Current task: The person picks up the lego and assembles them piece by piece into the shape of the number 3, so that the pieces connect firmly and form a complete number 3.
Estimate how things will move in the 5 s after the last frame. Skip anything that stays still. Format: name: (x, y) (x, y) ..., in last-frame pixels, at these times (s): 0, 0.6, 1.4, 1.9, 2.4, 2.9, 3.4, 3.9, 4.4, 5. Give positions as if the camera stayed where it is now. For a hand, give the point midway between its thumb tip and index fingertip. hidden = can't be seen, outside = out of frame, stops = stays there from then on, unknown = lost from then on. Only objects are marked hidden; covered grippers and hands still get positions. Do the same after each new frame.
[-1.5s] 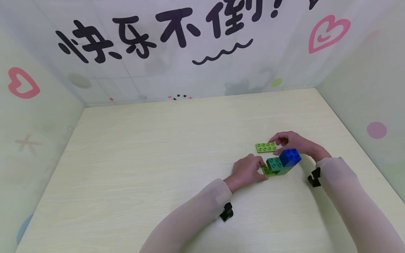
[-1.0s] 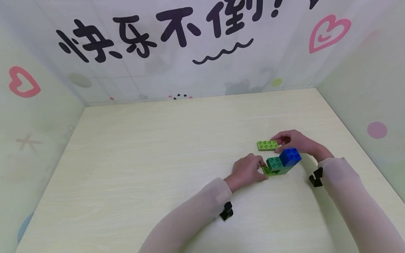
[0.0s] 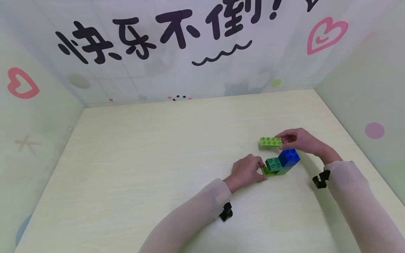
lime green flat lego plate: (271, 142) (274, 139) (278, 138) (281, 138) (283, 140) (285, 143) (284, 148) (285, 151) stops
right hand: (272, 143) (275, 141) (279, 139) (282, 140) (285, 141) (287, 144) (286, 148) (287, 151) stops

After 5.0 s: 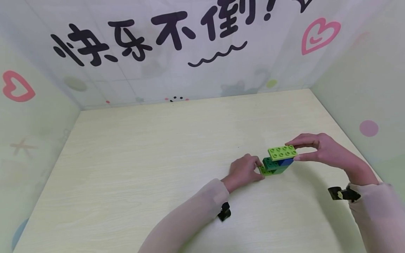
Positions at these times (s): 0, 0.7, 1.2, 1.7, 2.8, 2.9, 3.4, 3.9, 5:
right hand: (284, 152) (285, 151) (283, 152) (283, 151) (281, 153) (280, 152) (283, 151) (291, 152) (284, 161)

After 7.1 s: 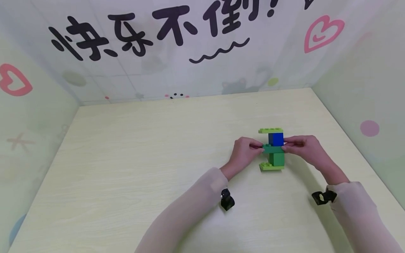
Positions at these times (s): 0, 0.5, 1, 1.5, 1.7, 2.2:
lime green flat lego plate: (271, 131) (266, 130) (262, 131) (260, 132) stops
right hand: (277, 145) (273, 143) (271, 142) (269, 142) stops

